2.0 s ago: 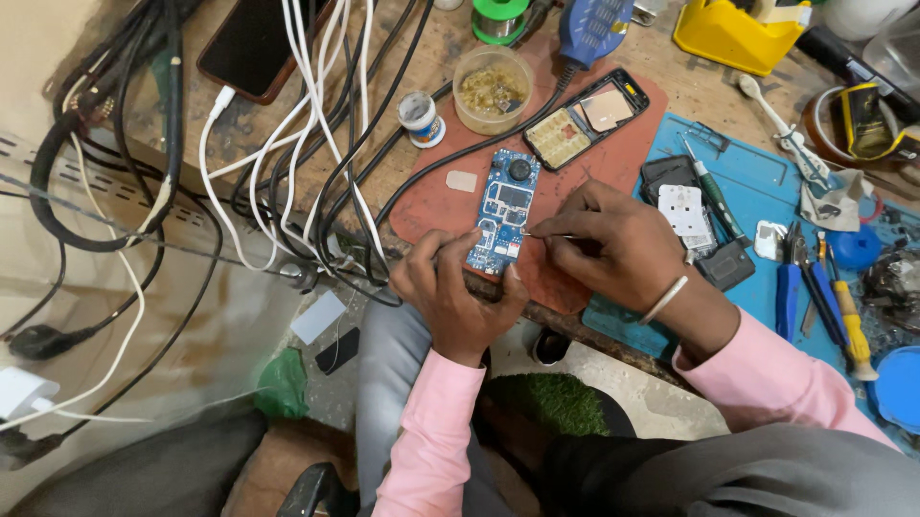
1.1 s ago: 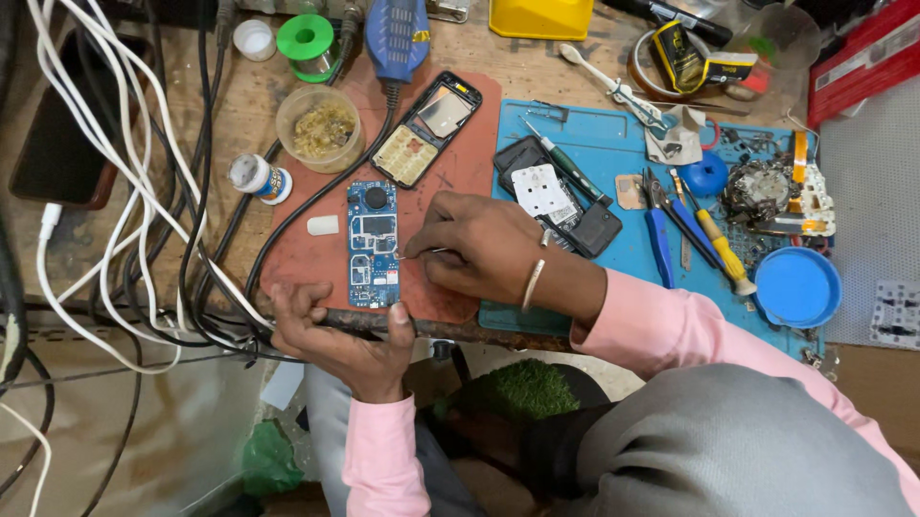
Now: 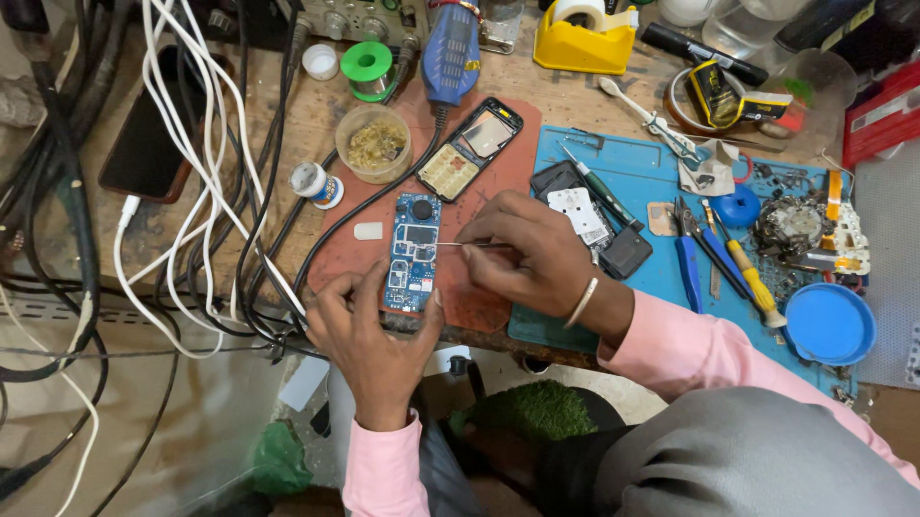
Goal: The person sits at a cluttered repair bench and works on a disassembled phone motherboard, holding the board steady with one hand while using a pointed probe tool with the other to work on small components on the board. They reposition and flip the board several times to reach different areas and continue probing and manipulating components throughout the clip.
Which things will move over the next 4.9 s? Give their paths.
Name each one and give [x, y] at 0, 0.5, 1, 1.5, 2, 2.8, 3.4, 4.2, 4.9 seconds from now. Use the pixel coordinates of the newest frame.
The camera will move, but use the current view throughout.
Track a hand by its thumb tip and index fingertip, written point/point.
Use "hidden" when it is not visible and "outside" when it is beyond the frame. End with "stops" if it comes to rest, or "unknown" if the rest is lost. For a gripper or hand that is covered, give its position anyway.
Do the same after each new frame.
blue phone motherboard: [413, 253] [386, 245] [373, 265] [402, 273] [420, 258] stops
thin metal probe tool (tweezers): [474, 244] [488, 219] [498, 201] [487, 241] [503, 232] stops
left hand: [434, 299]/[386, 265] [387, 294]/[343, 262] [333, 311]/[298, 269] [343, 279]/[335, 252] [367, 272]/[381, 264] [398, 281]/[390, 252] [406, 278]/[387, 241] stops
right hand: [471, 254]/[466, 241] [493, 226]/[493, 217] [507, 211]/[501, 194] [456, 273]/[447, 230] [463, 252]/[466, 239] [472, 247]/[478, 237] stops

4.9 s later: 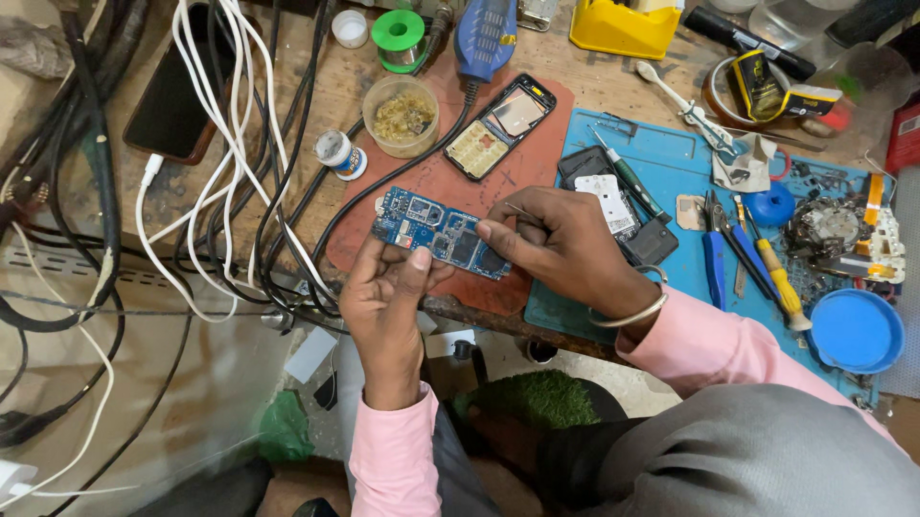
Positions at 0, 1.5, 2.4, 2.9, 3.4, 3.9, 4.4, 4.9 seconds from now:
thin metal probe tool (tweezers): [526, 215] [532, 215] [529, 214] [523, 217] [523, 216] [525, 215] [525, 213] [543, 176]
right hand: [484, 231]/[494, 223] [488, 231]/[499, 221] [487, 233]/[501, 224] [484, 235]/[497, 225] [484, 234]/[497, 224] [486, 233]/[499, 223] [488, 233]/[497, 221] [540, 180]/[514, 179]

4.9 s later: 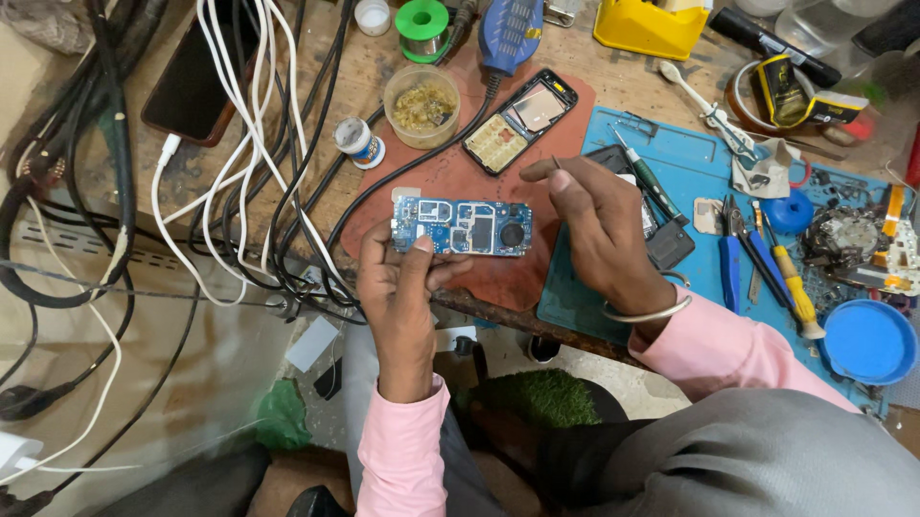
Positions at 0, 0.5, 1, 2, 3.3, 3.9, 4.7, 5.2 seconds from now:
thin metal probe tool (tweezers): [561, 172] [547, 218] [602, 205] [565, 240] stops
left hand: [421, 239]/[415, 220] [440, 248]/[403, 213] [471, 274]/[421, 234] [469, 288]/[437, 237] [477, 273]/[440, 243] stops
right hand: [558, 177]/[531, 174] [576, 177]/[539, 153] [544, 188]/[516, 173] [508, 252]/[501, 238] [505, 257]/[503, 246] stops

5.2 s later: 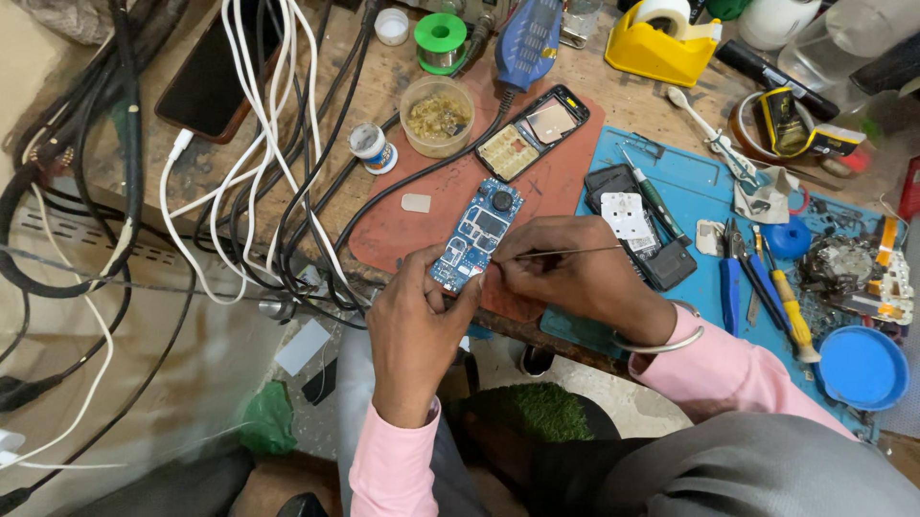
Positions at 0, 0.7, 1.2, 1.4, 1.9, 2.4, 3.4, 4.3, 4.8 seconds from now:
thin metal probe tool (tweezers): [563, 253] [563, 252] [563, 252] [563, 253] [562, 251] [563, 248] [669, 167] [732, 54] [755, 12]
right hand: [508, 269]/[502, 257] [510, 265]/[504, 256] [512, 268]/[504, 257] [510, 268]/[504, 256] [512, 268]/[504, 258] [512, 264]/[506, 252] [615, 138]/[600, 120] unknown

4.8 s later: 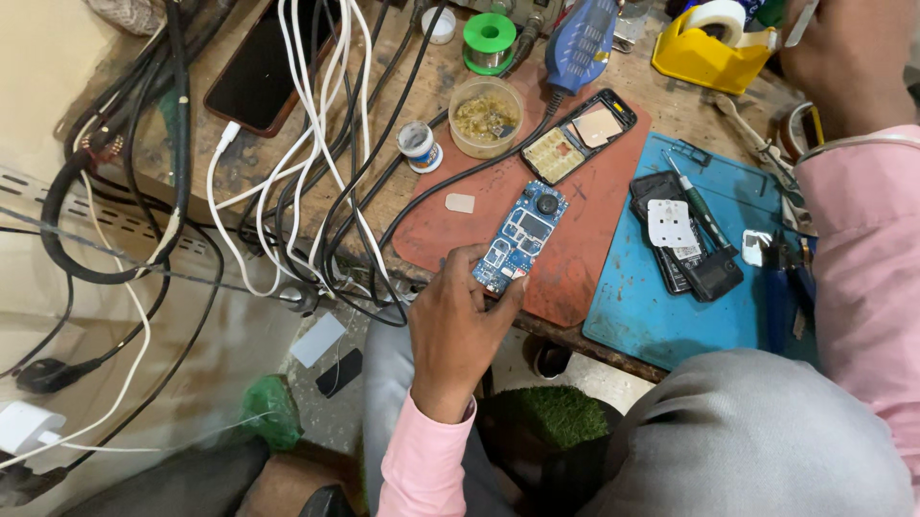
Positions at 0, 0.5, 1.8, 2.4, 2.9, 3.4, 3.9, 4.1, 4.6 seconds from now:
thin metal probe tool (tweezers): [804, 20] hidden [615, 265] [613, 277] [613, 272] stops

